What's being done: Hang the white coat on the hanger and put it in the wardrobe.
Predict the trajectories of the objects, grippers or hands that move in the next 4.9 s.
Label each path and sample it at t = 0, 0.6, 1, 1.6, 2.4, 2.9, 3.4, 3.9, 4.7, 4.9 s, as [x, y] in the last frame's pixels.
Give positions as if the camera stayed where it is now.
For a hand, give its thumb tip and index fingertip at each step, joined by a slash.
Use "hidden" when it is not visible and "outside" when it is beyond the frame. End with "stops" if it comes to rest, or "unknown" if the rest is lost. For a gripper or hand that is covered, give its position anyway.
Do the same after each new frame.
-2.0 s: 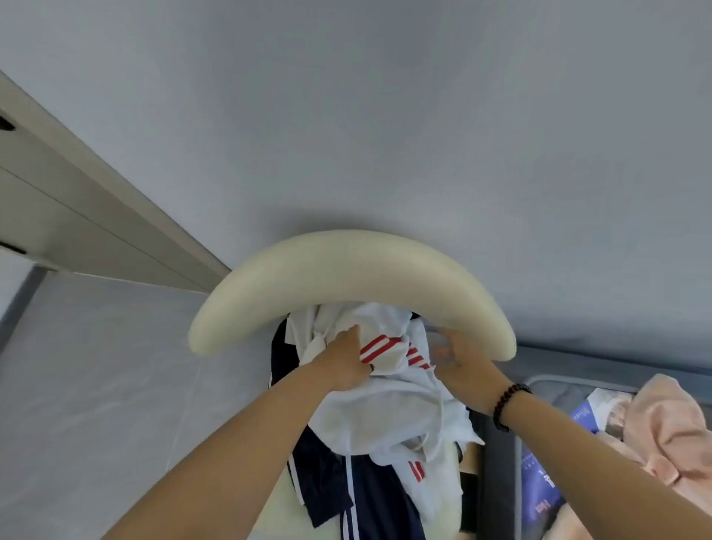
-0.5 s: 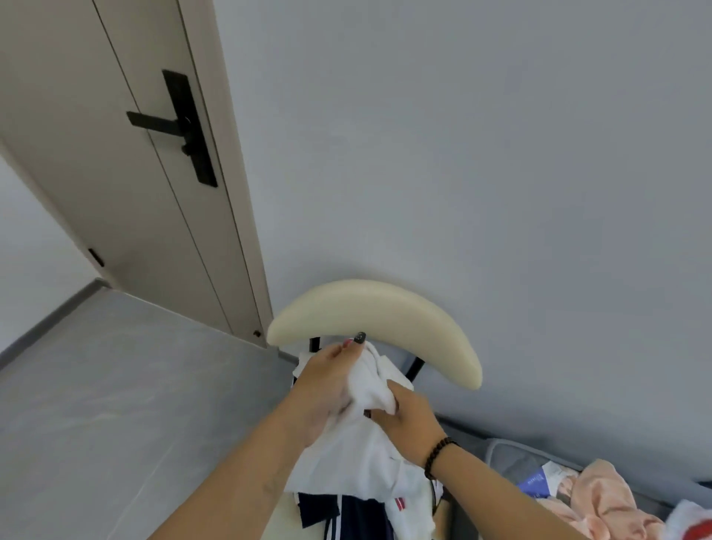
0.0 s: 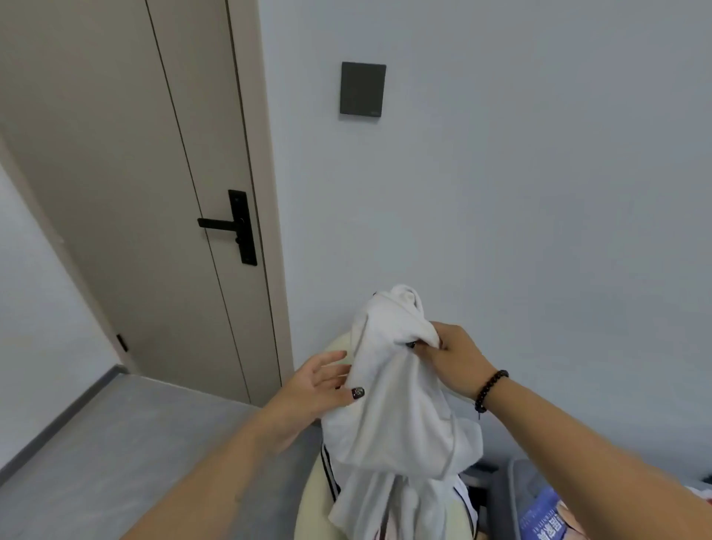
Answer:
white hooded coat with red stripes: [398, 418] [416, 486] outside hidden hidden hidden hidden hidden hidden hidden
left hand: [362, 397]/[347, 359] [316, 371]/[335, 371] [414, 275]/[489, 307] unknown
right hand: [414, 343]/[420, 358] [461, 333]/[462, 342] [533, 420]/[554, 454] unknown

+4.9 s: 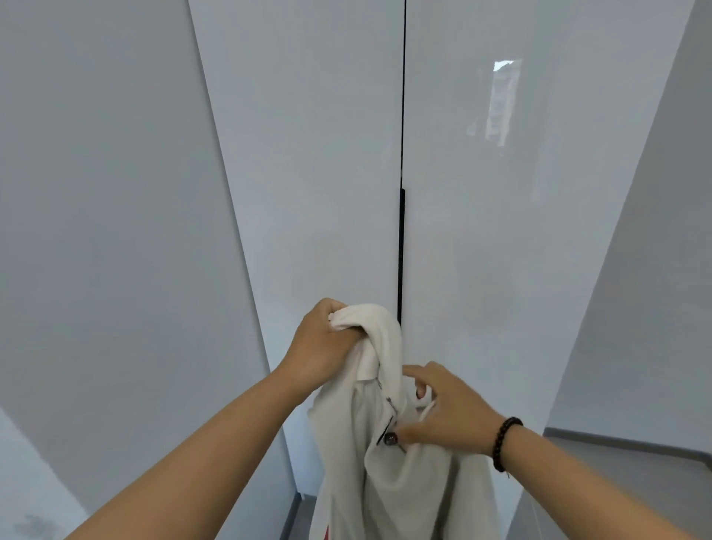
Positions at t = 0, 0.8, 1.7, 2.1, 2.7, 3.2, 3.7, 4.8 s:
white hooded coat with red stripes: [389, 462] [363, 354] [343, 338] [356, 353] [437, 427] [557, 539] [569, 534] [448, 393]
white wardrobe door with black handle: [512, 245] [512, 245] [502, 242] [502, 253] [550, 265] [630, 285] [695, 279] outside
left hand: [358, 322]/[354, 319] [324, 319]/[328, 260] [340, 299]/[343, 284] [371, 308]/[384, 274] [447, 378]/[477, 342] [555, 456]/[572, 412] [555, 381]/[573, 370] [426, 287]/[423, 295]
right hand: [389, 441]/[387, 390] [390, 315]/[398, 318] [403, 273]/[401, 273] [406, 300]/[413, 301] [470, 343]/[496, 369] [625, 415]/[644, 430] [683, 490]/outside [521, 345]/[520, 346]

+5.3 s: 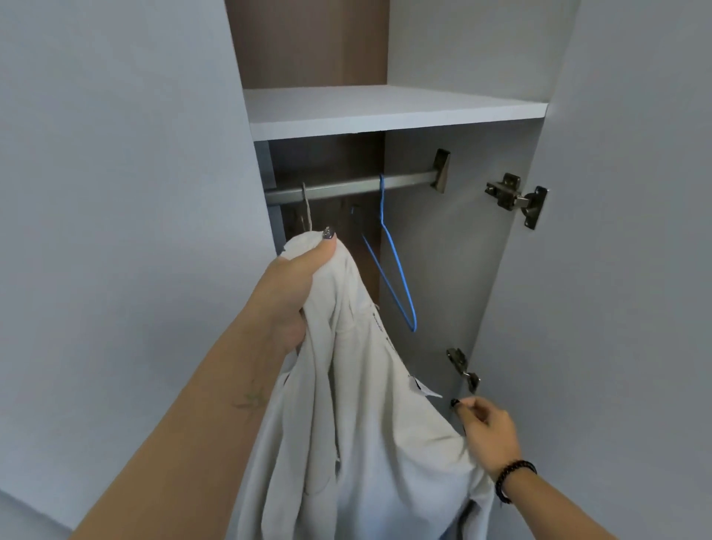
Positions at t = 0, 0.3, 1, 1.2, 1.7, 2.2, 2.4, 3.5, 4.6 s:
white hooded coat with red stripes: [350, 418] [335, 353] [350, 303] [360, 316] [359, 450] outside outside outside hidden
blue hanger: [393, 265] [393, 265] [398, 252] [415, 250] [504, 332] [563, 509] outside outside outside
left hand: [333, 239]/[332, 253] [342, 208]/[338, 224] [336, 224]/[331, 222] [351, 236]/[345, 227] [353, 320]/[333, 308] [311, 433]/[309, 424] [284, 504]/[281, 494] outside unknown
right hand: [456, 407]/[453, 414] [422, 318]/[418, 322] [398, 224]/[385, 227] [411, 224]/[401, 231] [513, 289]/[499, 290] [602, 488]/[580, 494] outside outside outside

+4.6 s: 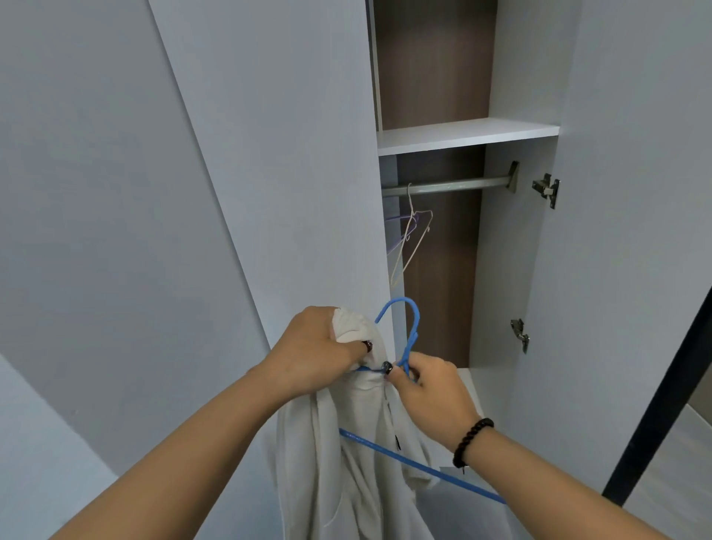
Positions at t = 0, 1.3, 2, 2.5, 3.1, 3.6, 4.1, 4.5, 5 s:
white hooded coat with red stripes: [350, 451] [293, 431] [288, 460] [327, 456] [338, 443] [337, 452] [387, 465] [450, 448] [449, 355]
blue hanger: [403, 406] [383, 306] [228, 352] [279, 374] [295, 369] [305, 380] [357, 393] [417, 363] [412, 290]
left hand: [360, 343]/[364, 352] [327, 283]/[296, 312] [167, 340]/[133, 375] [220, 363]/[206, 381] [237, 367]/[212, 394] [236, 376]/[224, 397] [291, 390]/[280, 412] [380, 375]/[356, 418] [381, 307]/[370, 339]
right hand: [388, 364]/[407, 388] [332, 396]/[342, 379] [435, 398]/[434, 403] [420, 346]/[456, 347] [439, 316]/[469, 311] [428, 309]/[455, 302] [426, 315]/[460, 304] [427, 303]/[426, 275] [450, 283]/[451, 285]

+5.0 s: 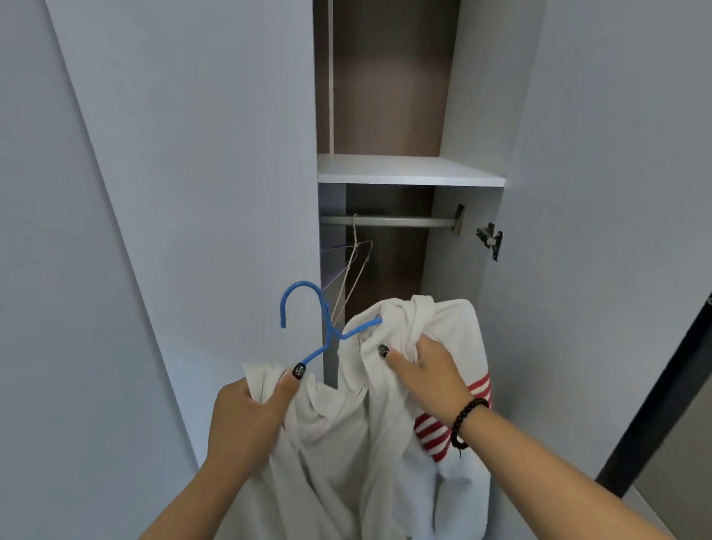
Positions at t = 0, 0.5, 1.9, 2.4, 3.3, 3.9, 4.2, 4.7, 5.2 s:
white hooded coat with red stripes: [373, 440] [316, 386] [401, 321] [416, 346] [413, 356] [401, 391] [401, 445] [313, 499] outside
blue hanger: [336, 351] [334, 330] [416, 291] [445, 315] [440, 319] [433, 340] [422, 373] [338, 408] [193, 458]
plain white wardrobe door: [217, 234] [217, 234] [217, 234] [217, 234] [270, 227] [228, 239] [204, 256] [133, 262] [19, 283]
left hand: [296, 371]/[275, 416] [295, 326]/[260, 352] [410, 288]/[412, 288] [427, 311]/[433, 305] [333, 281]/[325, 277] [307, 332]/[308, 325] [282, 363]/[287, 346] [183, 408]/[194, 399] outside
right hand: [381, 345]/[383, 345] [382, 297]/[393, 313] [422, 295]/[436, 302] [455, 311]/[458, 329] [444, 323]/[452, 339] [442, 343]/[461, 362] [431, 373]/[450, 398] [350, 412]/[367, 436] [202, 462]/[213, 487]

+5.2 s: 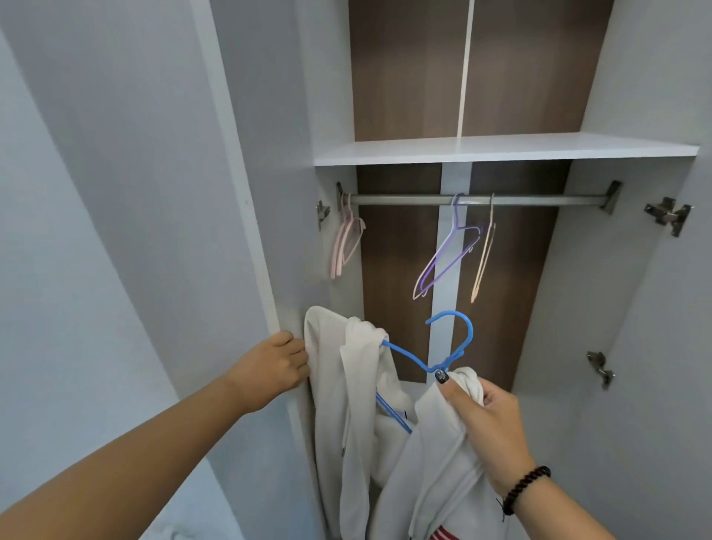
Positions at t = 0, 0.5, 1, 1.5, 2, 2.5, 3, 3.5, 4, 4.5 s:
white hooded coat with red stripes: [395, 451] [359, 444] [403, 432] [519, 404] [594, 345] [555, 294] [524, 278] [532, 275] [535, 268] [536, 274]
blue hanger: [427, 379] [399, 372] [441, 361] [583, 340] [614, 292] [583, 261] [550, 227] stops
left hand: [270, 372]/[272, 381] [286, 388]/[302, 358] [385, 312]/[392, 316] [557, 364]/[535, 352] [572, 329]/[565, 322] [548, 282]/[548, 276] [511, 267]/[514, 265] [502, 262]/[504, 265] [556, 275]/[530, 270] [526, 273]/[532, 270]
right hand: [438, 382]/[445, 402] [404, 373]/[412, 396] [443, 356]/[463, 386] [593, 342]/[587, 363] [615, 291]/[627, 297] [583, 258]/[591, 265] [553, 219]/[561, 224] [549, 229]/[558, 234] [550, 223]/[560, 228] [541, 271]/[538, 265]

